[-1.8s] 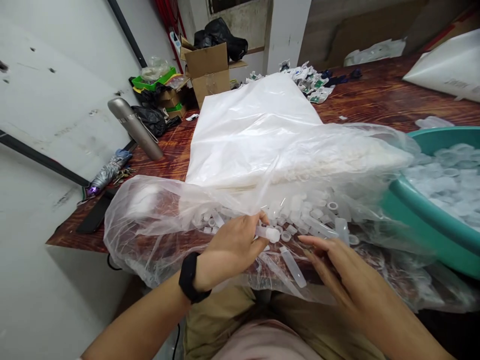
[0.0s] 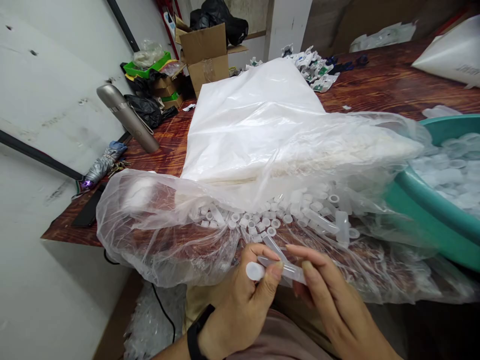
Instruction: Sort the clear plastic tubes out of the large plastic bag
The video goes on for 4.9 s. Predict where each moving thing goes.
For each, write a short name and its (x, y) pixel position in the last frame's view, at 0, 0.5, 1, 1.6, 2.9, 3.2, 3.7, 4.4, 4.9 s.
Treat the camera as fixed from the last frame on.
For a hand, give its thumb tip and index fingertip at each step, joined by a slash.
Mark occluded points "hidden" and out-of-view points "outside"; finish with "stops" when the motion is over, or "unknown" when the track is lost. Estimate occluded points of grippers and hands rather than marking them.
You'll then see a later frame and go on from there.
clear plastic tube with white cap: (255, 271) (249, 275) (219, 229) (274, 239) (242, 260) (238, 261) (237, 259) (235, 262) (232, 213)
clear plastic tube: (287, 270) (278, 272) (235, 247) hidden hidden hidden hidden hidden hidden
clear plastic tube: (275, 248) (275, 248) (275, 248) (294, 234) (265, 258) (268, 261) (263, 259) (260, 259) hidden
left hand: (272, 263)/(272, 260) (267, 267)/(269, 265) (246, 228)/(240, 227) (289, 245)/(293, 233) (272, 255)/(258, 248) (270, 257)/(258, 250) (264, 252)/(256, 251) (257, 251)/(256, 249) (226, 215)/(229, 216)
right hand: (305, 280)/(290, 251) (294, 278)/(279, 260) (277, 229)/(265, 220) (316, 238)/(307, 227) (283, 277)/(275, 244) (284, 277)/(276, 237) (283, 277)/(277, 241) (276, 280)/(270, 248) (265, 235)/(259, 226)

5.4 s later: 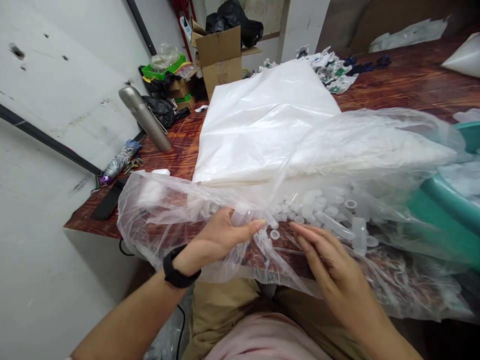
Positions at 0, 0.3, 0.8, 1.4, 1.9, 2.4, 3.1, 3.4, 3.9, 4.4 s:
clear plastic tube with white cap: (240, 217) (234, 232) (238, 257) (238, 254) (237, 258) (231, 264) hidden hidden hidden hidden
clear plastic tube: hidden (262, 236) (271, 258) (270, 257) (273, 262) (266, 268) hidden hidden hidden hidden
bunch of clear capped tubes: hidden hidden hidden hidden hidden hidden hidden hidden (257, 247) (274, 270)
left hand: (267, 219)/(261, 227) (264, 224)/(261, 224) (276, 256)/(261, 248) (268, 248)/(265, 251) (276, 261)/(264, 254) (266, 266)/(254, 256) (156, 276)/(152, 267) (234, 214)/(226, 212) (256, 254)/(266, 238) (263, 274)/(275, 268)
right hand: (303, 244)/(289, 226) (296, 256)/(286, 233) (295, 268)/(285, 250) (295, 274)/(285, 251) (296, 280)/(290, 242) (287, 287)/(279, 251) (273, 240)/(266, 229) (285, 239)/(278, 224) (289, 260)/(273, 239) (290, 288)/(269, 255)

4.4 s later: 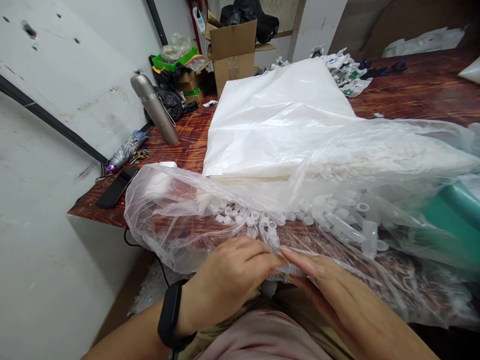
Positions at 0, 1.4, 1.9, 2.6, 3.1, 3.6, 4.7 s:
bunch of clear capped tubes: (285, 267) (277, 219) (274, 230) (278, 254) (287, 272) (296, 273) (292, 241)
left hand: (274, 270)/(285, 266) (267, 220)/(276, 213) (276, 233)/(280, 224) (285, 259)/(287, 247) (291, 275)/(298, 262) (296, 277)/(302, 266) (281, 243)/(299, 228)
right hand: (300, 286)/(282, 252) (301, 218)/(286, 205) (306, 224)/(300, 212) (315, 251)/(303, 232) (321, 281)/(300, 260) (321, 278)/(308, 247) (327, 248)/(320, 226)

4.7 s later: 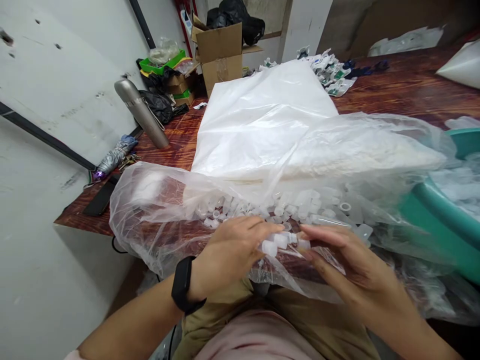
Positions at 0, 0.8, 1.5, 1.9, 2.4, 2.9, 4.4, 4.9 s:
bunch of clear capped tubes: (276, 243) (274, 274) (265, 216) (259, 223) (249, 236) (246, 239) (248, 238) (247, 235)
left hand: (266, 245)/(283, 230) (278, 277)/(287, 263) (257, 218)/(258, 218) (260, 202)/(259, 197) (276, 237)/(272, 239) (264, 231)/(249, 224) (269, 230)/(259, 226) (256, 189)/(264, 189)
right hand: (307, 249)/(300, 227) (306, 281)/(293, 249) (284, 237)/(277, 220) (285, 239)/(271, 226) (293, 242)/(287, 228) (286, 257)/(283, 244) (288, 247)/(277, 230) (278, 237)/(268, 227)

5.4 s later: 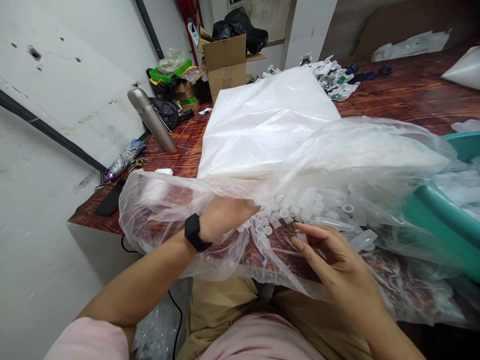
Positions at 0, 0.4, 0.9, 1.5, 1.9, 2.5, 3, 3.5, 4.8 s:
bunch of clear capped tubes: (251, 229) (250, 226) (256, 243) (259, 250) (260, 252) (177, 272) hidden hidden hidden
left hand: (269, 199)/(266, 201) (274, 220)/(270, 217) (278, 234)/(267, 227) (283, 246)/(271, 236) (283, 247)/(271, 237) (194, 259)/(181, 244) (146, 278)/(133, 273) (248, 197)/(250, 196) (267, 232)/(261, 231)
right hand: (298, 242)/(293, 227) (294, 248)/(294, 235) (291, 258)/(295, 247) (299, 266)/(293, 239) (294, 270)/(294, 241) (280, 271)/(270, 244) (271, 235)/(259, 225) (285, 243)/(275, 233) (288, 260)/(289, 244)

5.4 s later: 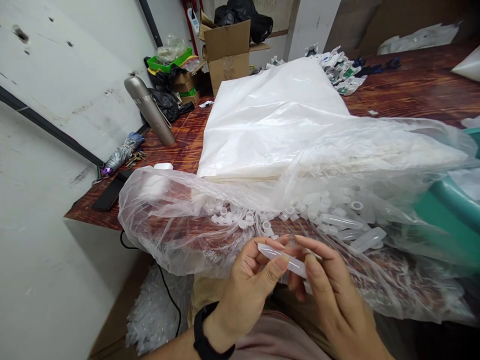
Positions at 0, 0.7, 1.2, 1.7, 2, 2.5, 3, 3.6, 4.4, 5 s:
clear plastic tube: (283, 260) (286, 247) (277, 242) (268, 237) (262, 234) (251, 251) (258, 256) (264, 258) hidden hidden
clear plastic tube: hidden hidden hidden hidden (281, 228) (262, 242) (272, 244) (288, 257) hidden hidden
left hand: (284, 254)/(277, 248) (295, 247)/(287, 243) (294, 194)/(298, 195) (298, 204)/(295, 195) (293, 230)/(288, 237) (264, 228)/(261, 228) (269, 230)/(263, 232) (281, 244)/(270, 243) (283, 204)/(282, 214) unknown
right hand: (308, 264)/(294, 238) (305, 259)/(299, 231) (286, 226)/(279, 212) (298, 240)/(287, 229) (294, 240)/(285, 231) (299, 235)/(288, 223) (300, 260)/(295, 245) (307, 269)/(298, 240) (288, 242)/(286, 222) (289, 239)/(277, 230)

